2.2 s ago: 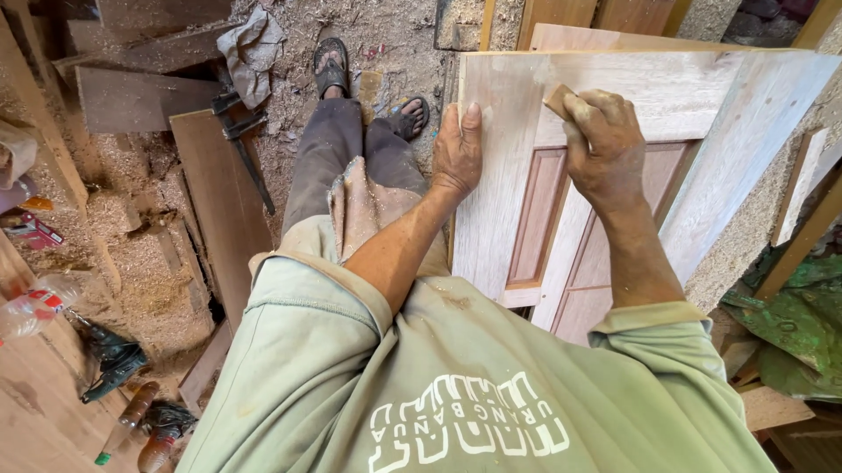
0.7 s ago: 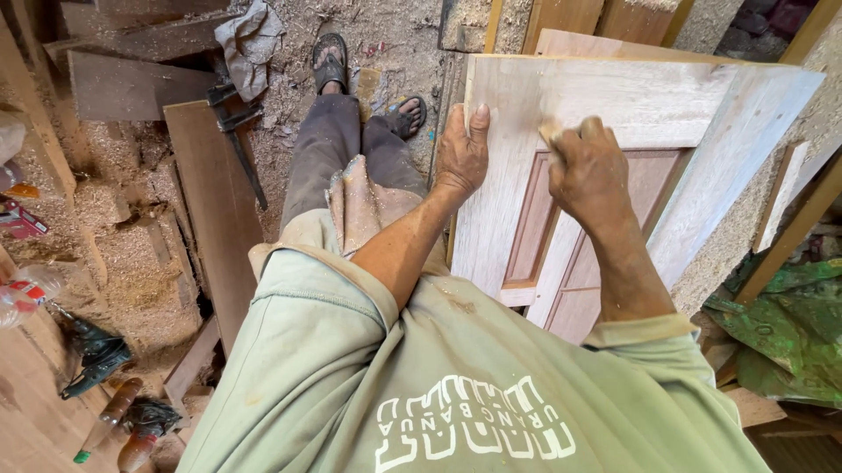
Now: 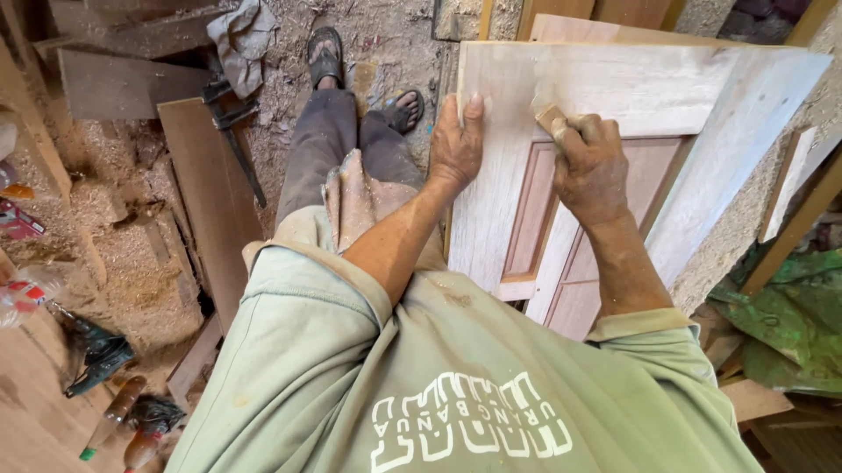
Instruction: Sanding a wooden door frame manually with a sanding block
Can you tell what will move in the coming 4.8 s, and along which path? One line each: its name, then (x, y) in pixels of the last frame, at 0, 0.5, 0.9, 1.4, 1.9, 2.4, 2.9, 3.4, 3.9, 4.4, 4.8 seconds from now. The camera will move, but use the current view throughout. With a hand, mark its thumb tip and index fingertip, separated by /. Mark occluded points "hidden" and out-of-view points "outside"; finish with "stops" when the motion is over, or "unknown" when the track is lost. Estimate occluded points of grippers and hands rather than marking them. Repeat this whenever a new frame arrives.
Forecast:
small wooden sanding block: (550, 120) (551, 113) (547, 91) (559, 118) (556, 125) (556, 133) (548, 138) (542, 126) (542, 130) (554, 106) (543, 135)
left hand: (473, 95)/(471, 105) (478, 96)/(471, 115) (478, 94)/(475, 102) (477, 95)/(470, 111) (477, 98)/(465, 99) (476, 94)/(470, 104) (476, 96)/(471, 112) (472, 98)/(452, 92) (476, 96)/(473, 107) (479, 95)/(458, 89) (477, 96)/(466, 95)
right hand: (560, 143)/(553, 134) (562, 145)/(554, 126) (553, 121)/(548, 107) (567, 132)/(563, 116) (577, 155)/(561, 133) (567, 158)/(561, 150) (560, 162)/(555, 141) (569, 146)/(551, 140) (560, 154)/(535, 122) (560, 134)/(553, 113) (568, 156)/(550, 136)

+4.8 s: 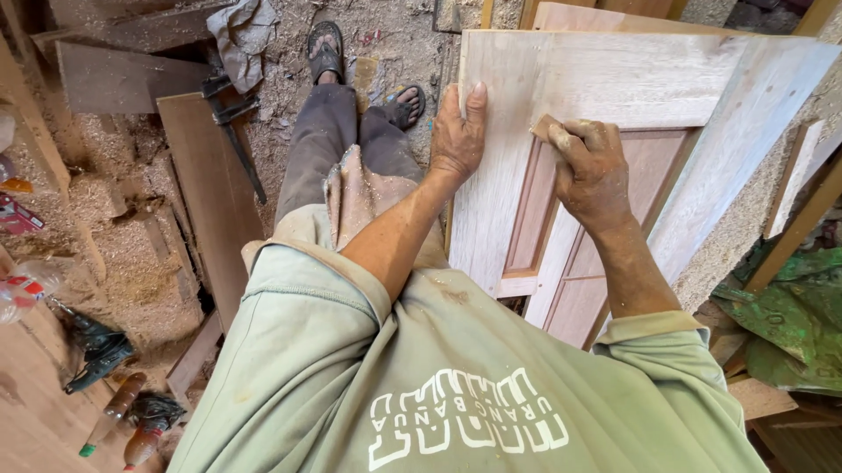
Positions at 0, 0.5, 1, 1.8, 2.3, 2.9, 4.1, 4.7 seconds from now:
small wooden sanding block: (546, 129) (558, 127) (573, 94) (558, 64) (557, 120) (560, 291) outside outside
left hand: (479, 89)/(467, 89) (479, 89)/(462, 89) (477, 84)/(470, 104) (475, 96)/(472, 106) (458, 77)/(451, 81) (511, 26)/outside outside outside
right hand: (571, 150)/(552, 129) (572, 147)/(553, 123) (580, 120)/(579, 119) (553, 98)/(558, 85) (526, 139)/(525, 134) (568, 296)/(571, 280) outside outside

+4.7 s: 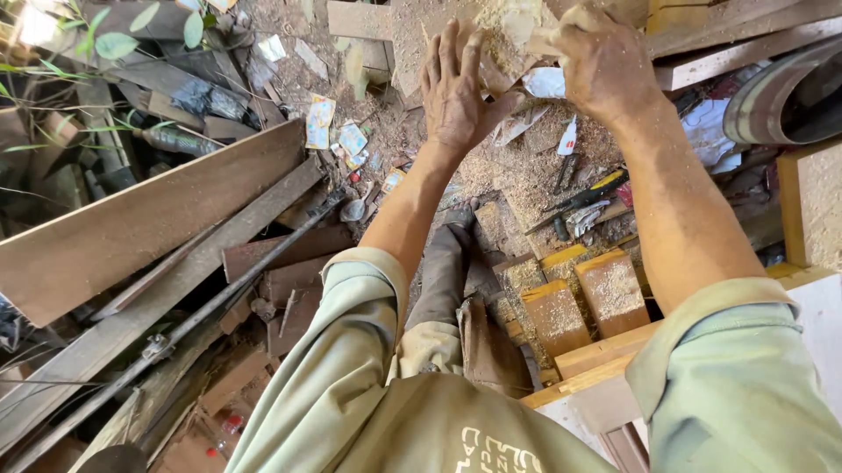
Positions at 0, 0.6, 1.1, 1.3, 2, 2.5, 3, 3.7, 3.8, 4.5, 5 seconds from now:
small wooden sanding block: (543, 39) (533, 23) (667, 148) (710, 279) (733, 377) (724, 362) (729, 369) (717, 356) (711, 350) (698, 362) (720, 359)
left hand: (520, 95)/(479, 32) (519, 89)/(478, 36) (518, 141)/(477, 82) (568, 226)/(543, 174) (652, 382)/(655, 340) (639, 377)/(652, 336) (655, 385)/(657, 339) (653, 386)/(657, 340) (652, 388)/(656, 340) (642, 381)/(656, 338) (646, 382)/(654, 339)
right hand: (572, 53)/(557, 46) (559, 54)/(542, 47) (675, 160)/(682, 130) (711, 291)/(722, 268) (714, 386)/(745, 387) (705, 370)/(735, 370) (713, 381)/(740, 380) (701, 371)/(711, 363) (697, 365)/(705, 357) (688, 374)/(694, 366) (699, 371)/(728, 368)

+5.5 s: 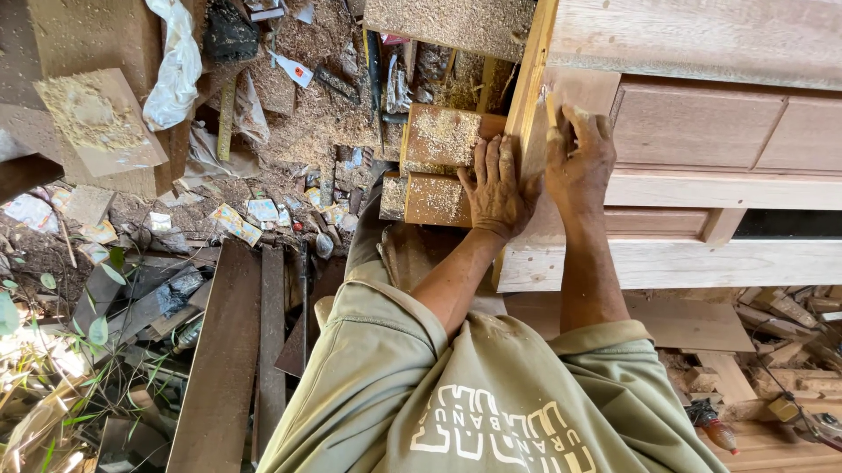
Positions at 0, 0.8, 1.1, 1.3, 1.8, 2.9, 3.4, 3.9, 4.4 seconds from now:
small wooden sanding block: (551, 109) (548, 103) (550, 148) (568, 166) (577, 127) (559, 86) (552, 119) (552, 122) (608, 190)
left hand: (540, 177)/(505, 138) (541, 178)/(505, 139) (540, 177)/(511, 138) (543, 171)/(510, 132) (539, 152)/(506, 130) (537, 149)/(508, 125) (538, 150)/(508, 126) (536, 154)/(509, 125) (528, 119)/(525, 89)
right hand: (558, 136)/(562, 113) (550, 126)/(547, 109) (556, 168)/(554, 148) (577, 174)/(578, 153) (586, 147)/(589, 124) (575, 112)/(567, 90) (564, 142)/(561, 130) (564, 139)/(558, 130) (610, 206)/(609, 180)

